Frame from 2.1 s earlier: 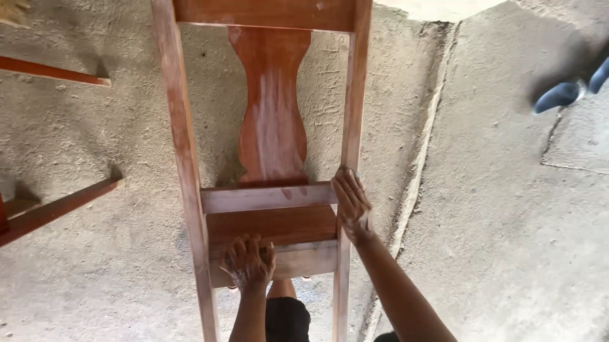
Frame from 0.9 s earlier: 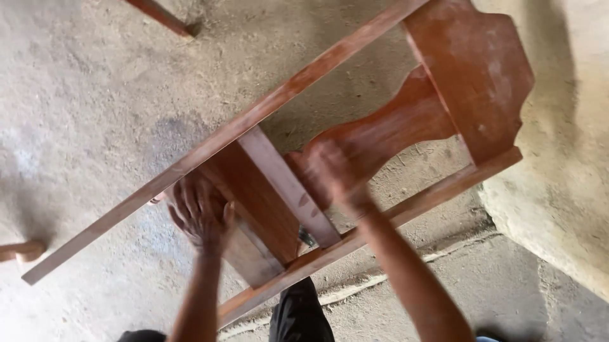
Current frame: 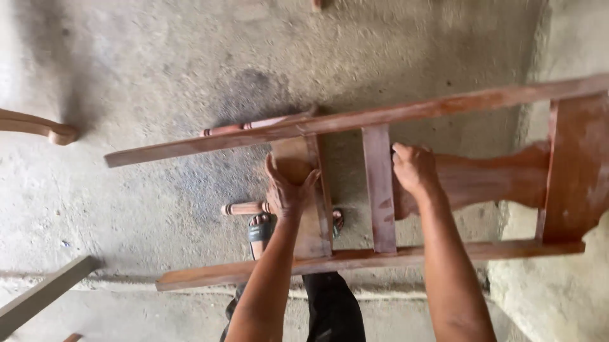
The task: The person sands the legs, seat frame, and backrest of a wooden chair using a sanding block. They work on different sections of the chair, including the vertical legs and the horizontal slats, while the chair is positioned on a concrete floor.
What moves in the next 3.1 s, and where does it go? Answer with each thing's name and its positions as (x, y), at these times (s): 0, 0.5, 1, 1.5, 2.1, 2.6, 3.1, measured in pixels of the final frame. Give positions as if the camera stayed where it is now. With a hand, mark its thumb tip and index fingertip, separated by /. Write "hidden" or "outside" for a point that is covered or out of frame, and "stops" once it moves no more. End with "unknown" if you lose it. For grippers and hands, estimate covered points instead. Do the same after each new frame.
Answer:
wooden chair with carved backrest: (380, 188) (369, 206) (350, 187) (344, 196) (350, 180) (334, 169) (349, 173)
small gray sanding block: (393, 151) (375, 144) (355, 137) (358, 149) (354, 156) (395, 153) (435, 173)
left hand: (318, 173)/(268, 156) (278, 175)/(269, 179) (256, 175)/(238, 190) (270, 172)/(241, 175) (302, 163)/(251, 132) (291, 168)/(246, 144) (301, 165)/(248, 136)
right hand: (397, 151)/(398, 152) (391, 159)/(390, 149) (357, 145)/(354, 138) (368, 153)/(367, 142) (358, 162)/(354, 154) (403, 160)/(394, 151) (440, 175)/(440, 167)

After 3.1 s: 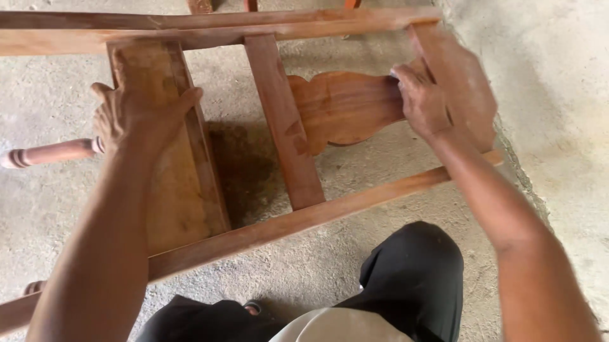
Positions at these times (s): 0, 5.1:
small gray sanding block: (395, 74) (385, 132)
right hand: (402, 75)/(396, 57) (384, 138)/(380, 127)

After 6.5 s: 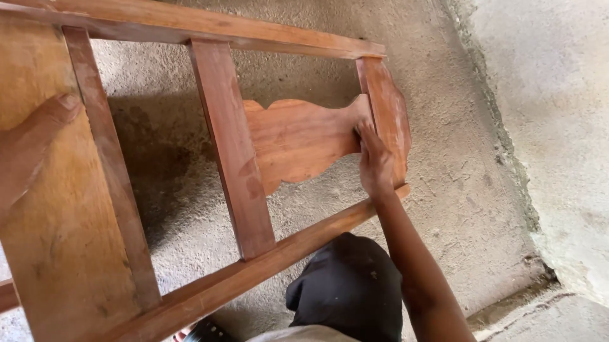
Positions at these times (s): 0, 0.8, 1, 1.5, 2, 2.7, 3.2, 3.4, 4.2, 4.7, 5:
wooden chair with carved backrest: (231, 149) (229, 145) (227, 147) (227, 151) (216, 157) (218, 156) (219, 155) (222, 155) (223, 155) (217, 149) (220, 153)
small gray sanding block: (361, 128) (360, 135) (359, 136) (359, 140) (317, 133) (235, 118) (261, 144) (235, 107) (230, 101) (234, 103) (240, 108)
left hand: (78, 101)/(89, 103) (68, 96)/(85, 104) (64, 97)/(80, 111) (64, 99)/(64, 106) (41, 105)/outside (57, 114)/outside (48, 106)/outside (52, 106)/outside (52, 103)/outside (49, 99)/outside (48, 103)/outside
right hand: (366, 133)/(361, 119) (354, 159)/(347, 142) (343, 152)/(334, 141) (356, 149)/(345, 132) (325, 154)/(311, 141) (252, 142)/(236, 121) (262, 152)/(243, 139) (248, 132)/(234, 108) (240, 121)/(232, 93) (253, 123)/(242, 101) (296, 121)/(285, 105)

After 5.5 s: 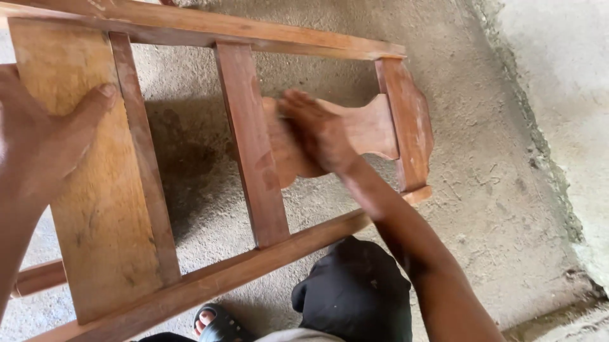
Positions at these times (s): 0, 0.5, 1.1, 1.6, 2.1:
wooden chair with carved backrest: (252, 145) (247, 134) (243, 131) (252, 137) (251, 140)
small gray sanding block: (285, 109) (289, 154) (332, 157) (285, 115) (284, 117)
left hand: (100, 87)/(86, 92) (84, 92)/(49, 69) (71, 76)/(61, 82) (90, 78)/(33, 62) (97, 85)/(60, 69)
right hand: (306, 119)/(288, 102) (320, 174)/(288, 163) (337, 165)/(312, 160) (295, 143)/(273, 129) (297, 136)/(276, 118)

